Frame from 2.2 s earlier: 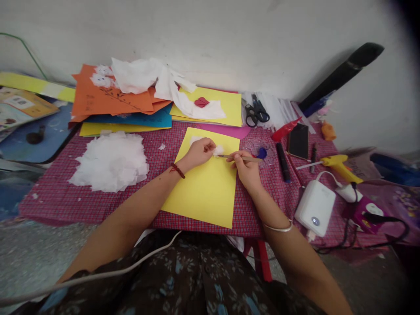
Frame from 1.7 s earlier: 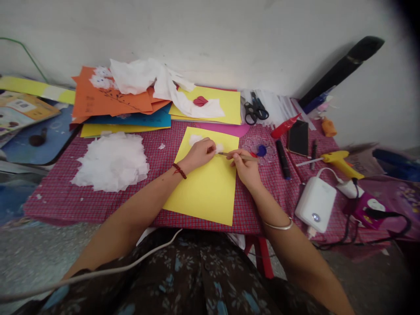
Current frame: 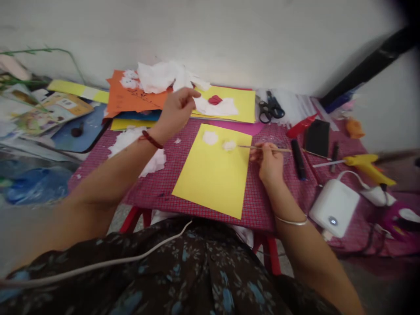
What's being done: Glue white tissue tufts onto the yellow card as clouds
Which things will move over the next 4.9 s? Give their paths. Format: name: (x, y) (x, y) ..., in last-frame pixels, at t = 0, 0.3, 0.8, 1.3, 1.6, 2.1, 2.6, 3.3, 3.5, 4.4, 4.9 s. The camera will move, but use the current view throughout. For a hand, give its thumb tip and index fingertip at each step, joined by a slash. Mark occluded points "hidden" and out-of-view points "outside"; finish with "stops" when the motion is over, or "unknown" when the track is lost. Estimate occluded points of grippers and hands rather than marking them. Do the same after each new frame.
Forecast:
small white tissue piece: hidden hidden (162, 160) (163, 159) (163, 165) (180, 151) (233, 158) (234, 146) stops
left hand: (197, 105)/(200, 101) (141, 134)/(140, 137) (166, 166)/(163, 158) (161, 163)/(164, 159) (162, 161)/(163, 165) (181, 151)/(179, 152) (230, 157)/(231, 159) (231, 145)/(229, 145) (226, 138)/(225, 140) (226, 140)/(226, 143) (229, 145)/(230, 142)
right hand: (265, 141)/(259, 146) (260, 145)/(258, 149) (260, 143)/(255, 149) (262, 145)/(254, 149) (262, 145)/(255, 148) (264, 142)/(261, 147) (267, 138)/(259, 147) (252, 143)/(248, 149) (252, 144)/(248, 150) (255, 143)/(251, 149) (250, 143)/(246, 148)

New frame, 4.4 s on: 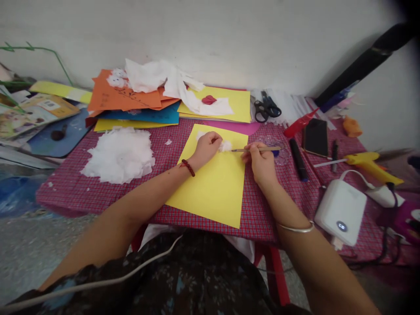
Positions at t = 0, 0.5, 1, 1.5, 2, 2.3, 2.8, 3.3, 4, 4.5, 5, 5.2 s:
thin wooden-handled craft tool: (255, 150) (253, 149) (254, 148) (263, 146) (264, 147) (257, 151) (257, 152) (258, 149) (252, 149) (256, 151) (253, 151) (252, 151)
small white tissue piece: hidden hidden hidden hidden hidden hidden (150, 163) (180, 159) (225, 152) (229, 146) stops
left hand: (220, 140)/(220, 143) (224, 146)/(224, 143) (226, 149)/(228, 152) (224, 146)/(226, 149) (186, 104)/(190, 105) (148, 162)/(149, 163) (144, 171)/(149, 171) unknown
right hand: (251, 142)/(247, 149) (246, 143)/(242, 148) (250, 139)/(244, 147) (269, 134)/(255, 144) (264, 142)/(256, 147) (254, 146)/(249, 151) (253, 145)/(248, 151) (258, 141)/(253, 149) (247, 138)/(247, 146) (256, 141)/(252, 149) (249, 145)/(247, 150) (248, 146)/(245, 151)

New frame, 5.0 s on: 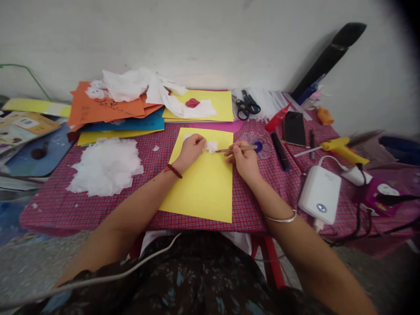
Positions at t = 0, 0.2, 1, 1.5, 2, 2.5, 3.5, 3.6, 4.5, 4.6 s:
small white tissue piece: hidden hidden hidden hidden hidden (130, 182) (203, 147) (202, 149) (213, 147) (213, 147)
left hand: (205, 141)/(205, 145) (204, 142)/(204, 146) (213, 148)/(213, 146) (212, 142)/(212, 140) (113, 145)/(107, 160) (127, 187)/(133, 185) (203, 145)/(200, 142) (202, 147)/(199, 146) (207, 149)/(209, 149) (207, 147)/(207, 148)
right hand: (232, 143)/(231, 149) (231, 144)/(229, 149) (231, 143)/(231, 147) (245, 136)/(240, 143) (237, 143)/(233, 148) (237, 143)/(233, 149) (227, 147)/(225, 150) stops

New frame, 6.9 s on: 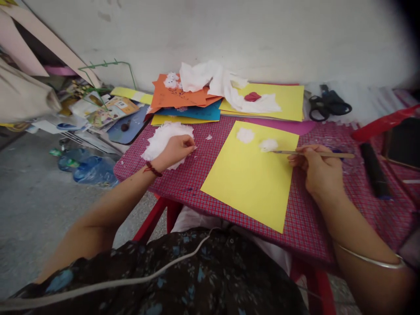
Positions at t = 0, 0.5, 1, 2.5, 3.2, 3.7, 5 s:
small white tissue piece: (194, 149) (253, 135) (265, 154) (270, 146) hidden hidden hidden
left hand: (194, 147)/(194, 148) (254, 131)/(250, 129) (267, 153)/(265, 153) (264, 144)/(267, 142) (210, 133)/(212, 133) (180, 161)/(182, 157) (214, 147)/(218, 139)

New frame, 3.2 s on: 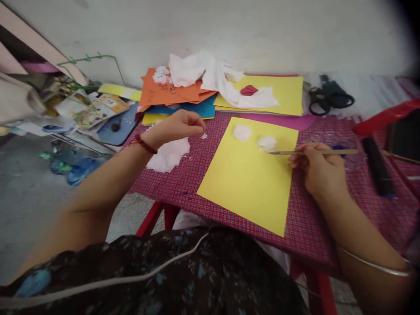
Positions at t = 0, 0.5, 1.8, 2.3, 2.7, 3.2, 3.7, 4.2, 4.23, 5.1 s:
thin wooden-handled craft tool: (312, 152) (312, 154) (310, 153) (302, 150) (303, 149) (308, 153) (303, 155) (324, 153) (323, 153) (303, 157)
small white tissue piece: hidden hidden (210, 144) (262, 141) (264, 151) (267, 145) (267, 142) (270, 142) (270, 142) hidden
left hand: (203, 132)/(206, 132) (173, 164)/(176, 159) (208, 148)/(212, 140) (261, 141)/(258, 144) (260, 150)/(264, 150) (260, 148)/(264, 145) (258, 144)/(262, 141) (257, 143)/(260, 142) (258, 144)/(261, 142) (176, 166)/(178, 159)
right hand: (303, 148)/(300, 150) (299, 151)/(297, 152) (303, 148)/(300, 150) (294, 146)/(290, 148) (294, 145)/(290, 146) (304, 145)/(299, 150) (296, 148)/(290, 152) (318, 144)/(312, 149) (318, 144)/(312, 149) (289, 152)/(288, 155)

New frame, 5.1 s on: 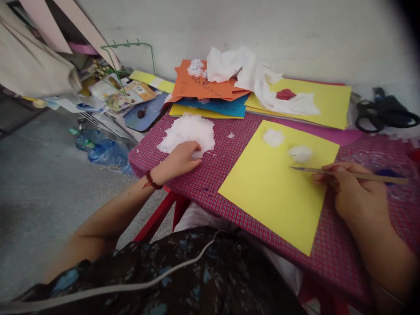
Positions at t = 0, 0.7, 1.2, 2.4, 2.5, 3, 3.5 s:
thin wooden-handled craft tool: (348, 174) (346, 172) (339, 170) (340, 171) (338, 172) (301, 166) (298, 166)
small white tissue piece: (198, 155) (204, 141) (302, 152) stops
left hand: (199, 161)/(201, 154) (209, 144)/(210, 146) (302, 152)/(297, 149) (291, 152)/(291, 155) (292, 151)/(292, 154) (302, 140)/(290, 150) (288, 153)/(292, 153)
right hand: (330, 167)/(327, 169) (335, 167)/(333, 170) (329, 163)/(322, 164) (331, 166)/(322, 167) (328, 166)/(318, 166) (300, 182)/(292, 176) (298, 184)/(292, 175)

